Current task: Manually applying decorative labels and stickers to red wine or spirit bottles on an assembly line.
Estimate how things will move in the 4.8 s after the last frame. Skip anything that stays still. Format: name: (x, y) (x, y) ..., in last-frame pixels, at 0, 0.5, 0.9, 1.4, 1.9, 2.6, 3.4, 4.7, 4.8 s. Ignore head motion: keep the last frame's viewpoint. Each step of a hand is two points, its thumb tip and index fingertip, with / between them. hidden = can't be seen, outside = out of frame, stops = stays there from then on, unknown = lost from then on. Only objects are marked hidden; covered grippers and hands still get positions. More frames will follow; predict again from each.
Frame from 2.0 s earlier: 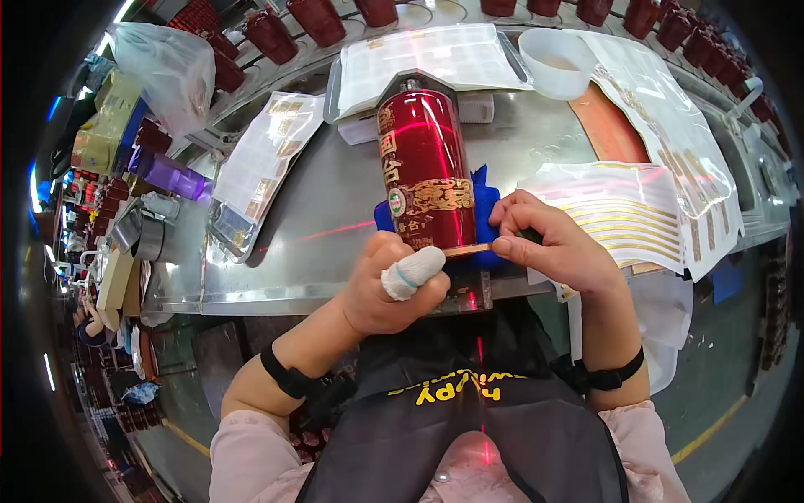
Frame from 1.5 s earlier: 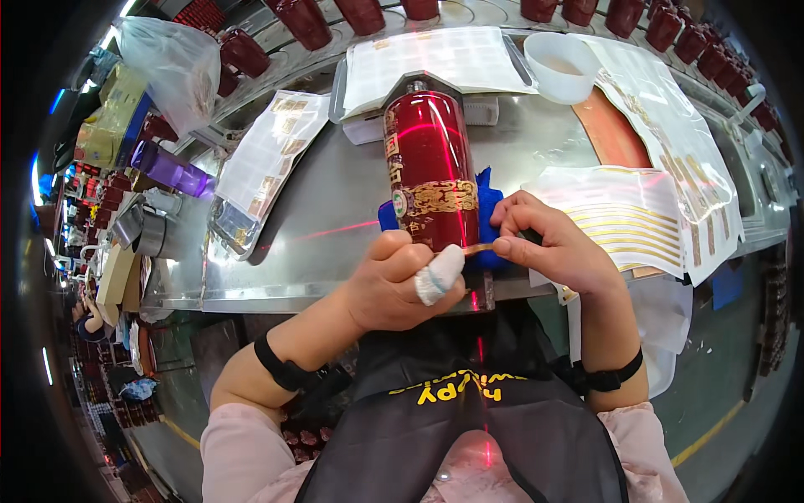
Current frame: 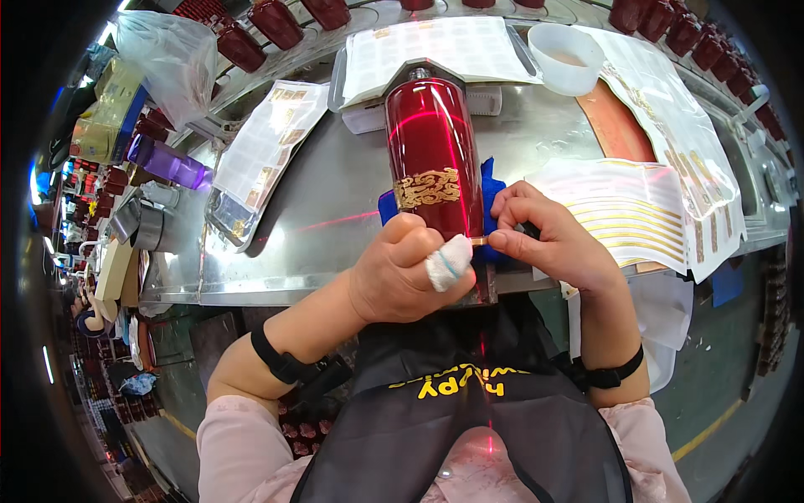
thin gold strip decal: (477, 241) (474, 243) (476, 240) (472, 242) (467, 245) (478, 243) (464, 246) (445, 248) (449, 246)
left hand: (446, 284)/(462, 278) (441, 277)/(454, 278) (448, 272)/(461, 275) (449, 272)/(465, 272) (433, 274)/(450, 276) (457, 269)/(468, 275) (443, 245)/(411, 197) (436, 257)/(404, 211) (432, 253)/(394, 197)
right hand: (491, 244)/(511, 240) (490, 244)/(511, 242) (486, 244)/(508, 239) (485, 243)/(509, 238) (485, 246)/(508, 239) (487, 246)/(506, 242) (499, 244)/(519, 241) (473, 265)/(497, 246) (474, 259)/(495, 242)

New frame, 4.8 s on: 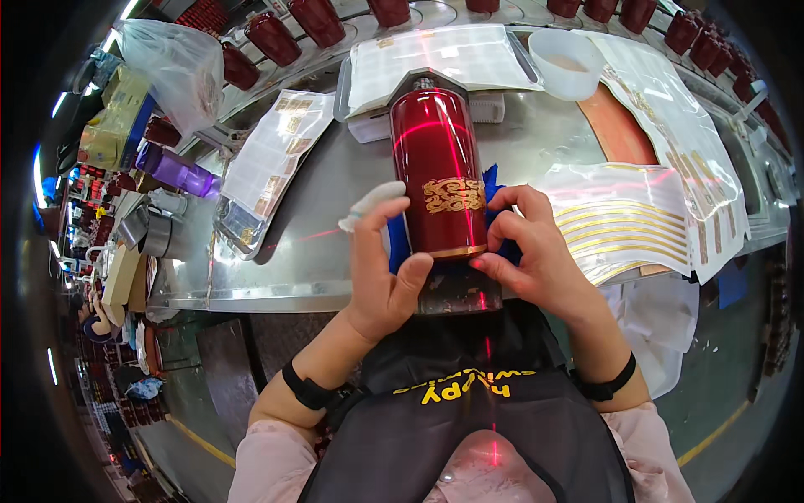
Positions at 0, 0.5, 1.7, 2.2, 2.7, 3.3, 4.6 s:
thin gold strip decal: (455, 253) (464, 253) (451, 254) (425, 257) (452, 253) hidden (449, 252)
green plastic scraper: hidden hidden hidden (501, 281) (505, 276) (519, 267) (495, 270)
left hand: (438, 260)/(400, 205) (451, 251)/(407, 195) (440, 259)/(404, 208) (458, 250)/(437, 213) (438, 267)/(433, 245) (450, 276)/(465, 277) (458, 257)/(426, 188)

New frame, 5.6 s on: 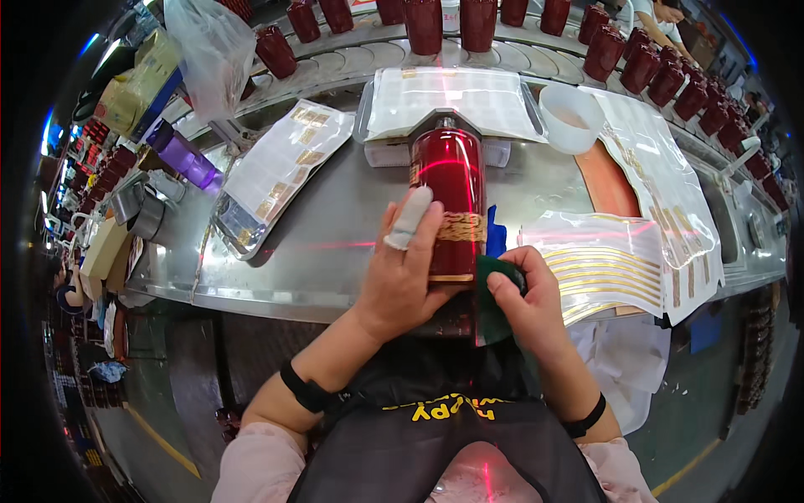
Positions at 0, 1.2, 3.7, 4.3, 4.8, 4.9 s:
thin gold strip decal: (451, 278) (463, 275) (453, 292) stops
green plastic scraper: (494, 299) (531, 291) hidden hidden hidden hidden
left hand: (459, 284)/(433, 203) (394, 256)/(378, 207) (450, 180)/(408, 143) (438, 171)/(418, 148) (443, 183)/(416, 147) (444, 184)/(415, 147)
right hand: (490, 277)/(497, 267) (532, 268)/(539, 257) (465, 182)/(474, 153) (468, 171)/(471, 158) (466, 176)/(474, 157) (465, 178)/(475, 156)

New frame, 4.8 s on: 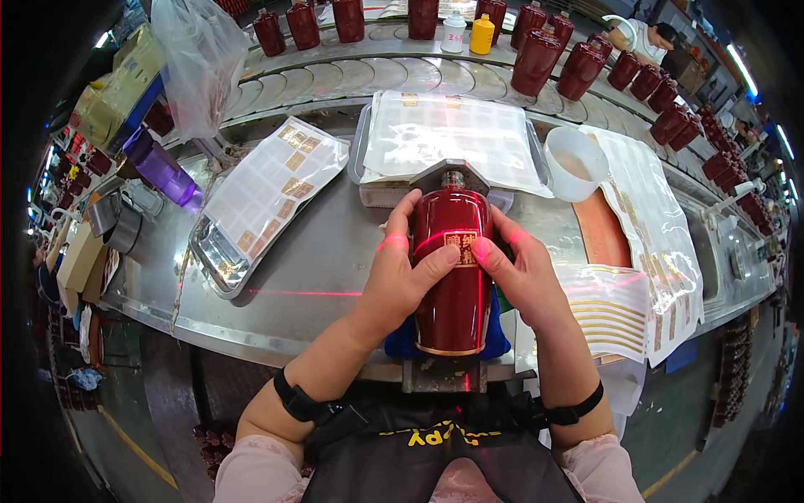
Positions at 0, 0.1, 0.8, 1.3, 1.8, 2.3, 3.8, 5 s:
green plastic scraper: hidden hidden (502, 297) (502, 297) (486, 258) (464, 208) (516, 222) (517, 199)
square gold character label: (461, 249) (460, 249) (460, 250) (458, 245) (460, 249) (466, 250) (477, 228) (467, 234)
left hand: (454, 247)/(421, 194) (455, 248)/(421, 194) (450, 244)/(421, 197) (440, 236)/(419, 196) (453, 249)/(419, 198) (465, 253)/(419, 199) (438, 316)/(438, 256) (443, 231)/(433, 190)
right hand: (477, 239)/(481, 208) (476, 241)/(482, 207) (479, 238)/(477, 210) (479, 233)/(476, 207) (478, 242)/(482, 205) (473, 201)/(465, 179) (506, 206)/(514, 202) (496, 191)/(485, 177)

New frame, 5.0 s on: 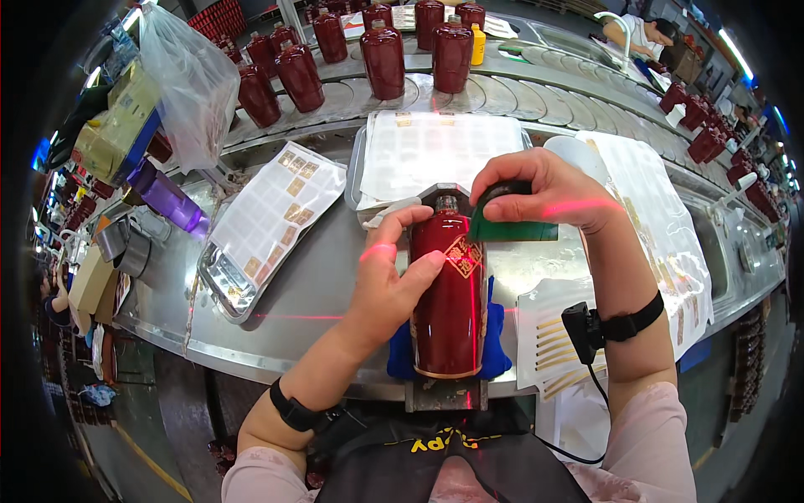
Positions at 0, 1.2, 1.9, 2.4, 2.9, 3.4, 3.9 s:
green plastic scraper: (509, 221) hidden hidden hidden hidden hidden (508, 300)
square gold character label: (462, 257) (466, 260) (469, 275) (473, 285) (468, 277) (462, 280) (450, 283)
left hand: (438, 256)/(427, 215) (451, 264)/(444, 236) (455, 274)/(449, 270) (457, 279)/(451, 272) (457, 278)/(451, 279) (447, 271)/(449, 276) (441, 278)/(426, 282)
right hand: (488, 213)/(477, 200) (482, 248)/(492, 241) (500, 265)/(508, 249) (493, 272)/(499, 263) (500, 275)/(499, 263) (479, 284)/(487, 277) (507, 309)/(504, 277)

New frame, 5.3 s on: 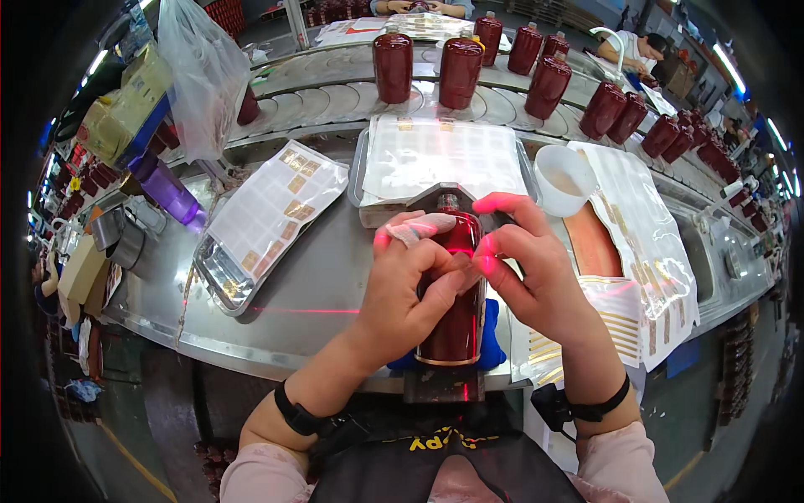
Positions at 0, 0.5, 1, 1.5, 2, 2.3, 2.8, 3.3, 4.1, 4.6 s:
left hand: (455, 281)/(452, 273) (390, 276)/(387, 270) (422, 252)/(416, 225) (443, 259)/(415, 221) (444, 260)/(416, 223) (440, 262)/(418, 225) (441, 263)/(418, 225) (438, 261)/(415, 222) (446, 268)/(416, 224) (444, 267)/(415, 220)
right hand: (483, 268)/(488, 263) (454, 152)/(453, 143) (482, 244)/(487, 234) (468, 264)/(485, 260) (471, 257)/(483, 261) (470, 263)/(487, 263) stops

